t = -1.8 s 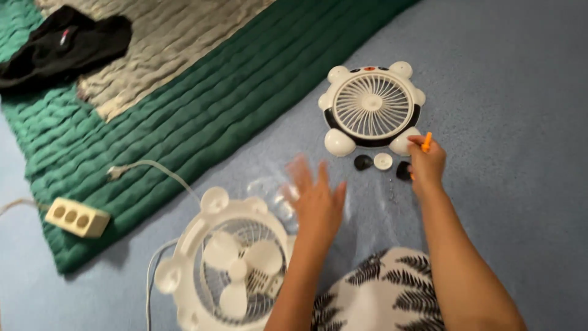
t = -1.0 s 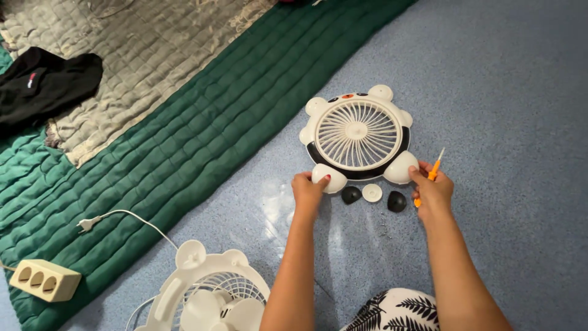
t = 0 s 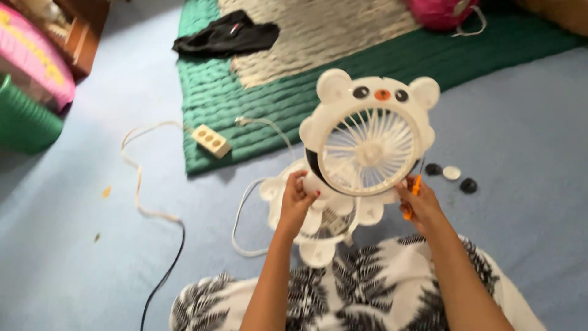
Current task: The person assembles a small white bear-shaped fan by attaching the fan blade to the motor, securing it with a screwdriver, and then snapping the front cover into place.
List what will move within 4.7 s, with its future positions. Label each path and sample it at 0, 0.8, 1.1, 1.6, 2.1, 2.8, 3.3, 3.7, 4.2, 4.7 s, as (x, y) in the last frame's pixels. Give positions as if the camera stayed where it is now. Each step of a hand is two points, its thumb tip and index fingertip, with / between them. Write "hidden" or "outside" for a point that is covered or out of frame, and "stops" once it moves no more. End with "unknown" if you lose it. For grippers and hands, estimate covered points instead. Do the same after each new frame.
white bear-face fan front cover: (367, 145) (318, 189) (321, 188) (317, 188) (310, 187) (343, 193) (333, 193) stops
orange screwdriver: (414, 190) (390, 206) (335, 203) (332, 184) (344, 190) (388, 195) (372, 161) (374, 165) stops
left hand: (318, 193)/(309, 173) (303, 233)/(297, 203) (318, 231)/(312, 207) (283, 229)/(297, 210) (258, 231)/(283, 206) (313, 211)/(283, 201) (311, 226)/(302, 234) (307, 219)/(291, 222) (310, 226)/(287, 222) (309, 224)/(288, 223)
right hand: (397, 184)/(398, 180) (366, 206)/(374, 188) (336, 202)/(328, 190) (335, 180)/(336, 180) (329, 179)/(326, 189) (371, 181)/(372, 187) (360, 166)/(367, 159) (360, 169)/(365, 166) stops

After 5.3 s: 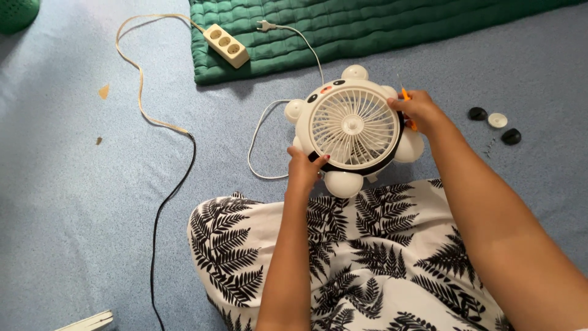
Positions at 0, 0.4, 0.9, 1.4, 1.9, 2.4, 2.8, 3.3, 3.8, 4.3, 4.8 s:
white bear-face fan front cover: (352, 128) (351, 133) (346, 118) (349, 132) (347, 132) (349, 125) (344, 120) stops
white fan body with blade: (352, 138) (347, 136) (336, 117) (346, 112) (345, 103) (230, 53) (116, 18) (139, 33) (184, 39) (191, 19) outside
orange screwdriver: (408, 101) (406, 112) (412, 104) (424, 128) (409, 145) stops
left hand: (327, 156)/(302, 152) (311, 148)/(306, 144) (306, 150)/(290, 131) (307, 159)/(293, 144) (306, 162)/(290, 145) (314, 156)/(296, 142) (316, 137)/(305, 95) (313, 129)/(310, 105) (308, 126)/(308, 107) (314, 125)/(299, 89) (353, 116)/(340, 98)
right hand: (387, 102)/(394, 98) (388, 109)/(386, 111) (392, 111)/(396, 92) (417, 140)/(419, 125) (421, 121)/(434, 103) (301, 126)/(297, 102) (308, 128)/(302, 103) (304, 123)/(303, 101) (352, 128)/(353, 79) (348, 127)/(351, 97) (373, 98)/(367, 64)

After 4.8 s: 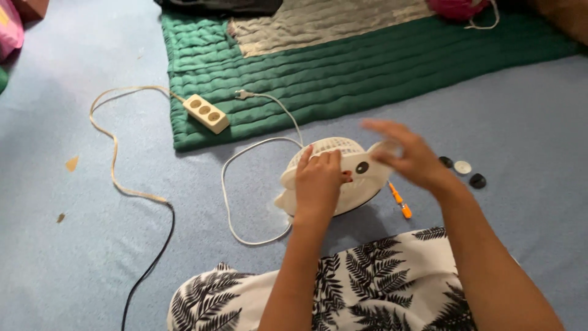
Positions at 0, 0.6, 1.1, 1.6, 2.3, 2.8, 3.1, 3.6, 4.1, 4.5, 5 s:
white bear-face fan front cover: (342, 180) (342, 180) (358, 186) (346, 188) (343, 191) (348, 198) (352, 205) (365, 210) (365, 209) (364, 210) (352, 208)
white fan body with blade: (331, 153) (333, 151) (356, 167) (343, 164) (340, 179) (343, 168) (347, 175) (355, 179) (356, 178) (355, 176) (350, 177)
left hand: (351, 175)/(338, 158) (349, 178)/(334, 154) (326, 177)/(307, 160) (303, 203)/(296, 198) (304, 209)/(297, 203) (303, 212)/(292, 198) (328, 236)/(282, 193) (369, 219)/(361, 199) (369, 216)/(360, 198) (365, 214)/(357, 197) (324, 222)/(314, 195)
right hand: (371, 160)/(363, 129) (374, 158)/(369, 145) (343, 146)/(341, 127) (293, 184)/(279, 164) (348, 166)/(345, 147) (371, 205)/(376, 180) (374, 217)/(379, 193) (377, 221)/(379, 197) (370, 211)/(367, 198) (367, 209)/(365, 198) (365, 205)/(363, 194)

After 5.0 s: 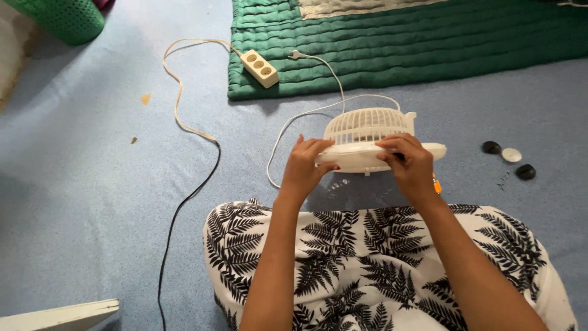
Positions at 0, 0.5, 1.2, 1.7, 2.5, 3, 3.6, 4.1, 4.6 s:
white bear-face fan front cover: (366, 156) (363, 155) (364, 153) (368, 151) (368, 152) (369, 152) (373, 147) (371, 144) (363, 146)
white fan body with blade: (367, 127) (365, 126) (367, 123) (368, 123) (368, 123) (370, 123) (367, 116) (367, 113) (360, 112)
left hand: (339, 167)/(334, 141) (339, 164)/(334, 144) (339, 161)/(334, 143) (334, 156)/(330, 139) (331, 157)/(328, 140) (322, 161)/(316, 147) (372, 168)/(353, 128) (391, 150)/(384, 119) (382, 150)/(374, 123)
right hand: (378, 153)/(377, 143) (375, 153)/(377, 144) (367, 158)/(366, 140) (411, 161)/(418, 126) (408, 160)/(411, 140) (417, 153)/(419, 131) (395, 154)/(397, 126) (396, 151)/(390, 122) (384, 150)/(380, 125)

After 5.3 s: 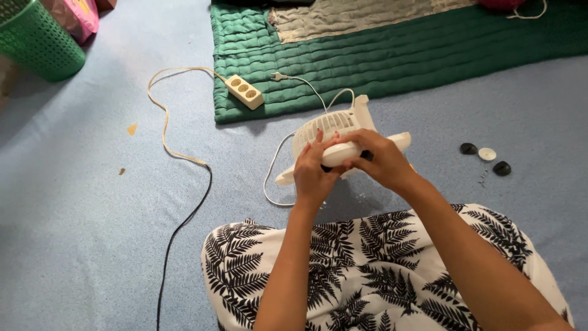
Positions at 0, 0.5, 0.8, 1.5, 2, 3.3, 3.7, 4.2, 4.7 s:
white bear-face fan front cover: (344, 158) (341, 158) (339, 158) (349, 159) (351, 160) (362, 161) (358, 155) (350, 164) (349, 161)
white fan body with blade: (331, 129) (328, 132) (325, 130) (337, 135) (342, 134) (352, 136) (336, 139) stops
left hand: (352, 163)/(336, 139) (335, 165)/(320, 147) (328, 165)/(314, 147) (324, 170)/(311, 152) (339, 178)/(327, 150) (330, 190)/(305, 166) (329, 192)/(314, 157) (327, 191)/(316, 167) (322, 176)/(316, 159)
right hand: (347, 167)/(343, 140) (358, 160)/(365, 135) (356, 164)/(358, 140) (382, 151)/(391, 126) (376, 164)/(381, 141) (349, 176)/(346, 148) (331, 184)/(319, 164) (354, 172)/(343, 150) (355, 166)/(350, 145)

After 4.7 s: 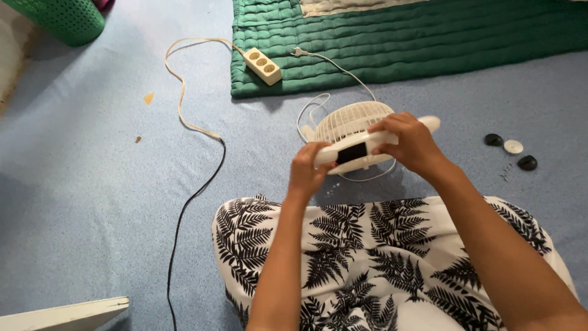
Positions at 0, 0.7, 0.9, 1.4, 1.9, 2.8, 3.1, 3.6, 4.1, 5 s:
white fan body with blade: (353, 123) (360, 124) (361, 123) (359, 123) (357, 122) (362, 127) (363, 127) (364, 126) (361, 121) (356, 116)
left hand: (338, 161)/(333, 143) (342, 168)/(331, 144) (342, 169)/(331, 146) (341, 167)/(330, 143) (341, 168)/(329, 145) (344, 172)/(332, 150) (343, 173)/(332, 151) (362, 170)/(344, 142) (392, 146)/(389, 136) (386, 139)/(384, 129)
right hand: (373, 153)/(370, 131) (374, 151)/(368, 132) (379, 150)/(369, 134) (376, 144)/(369, 132) (373, 148)/(367, 135) (374, 156)/(370, 140) (375, 158)/(372, 144) (413, 155)/(415, 140) (413, 127)/(403, 134) (406, 151)/(410, 129)

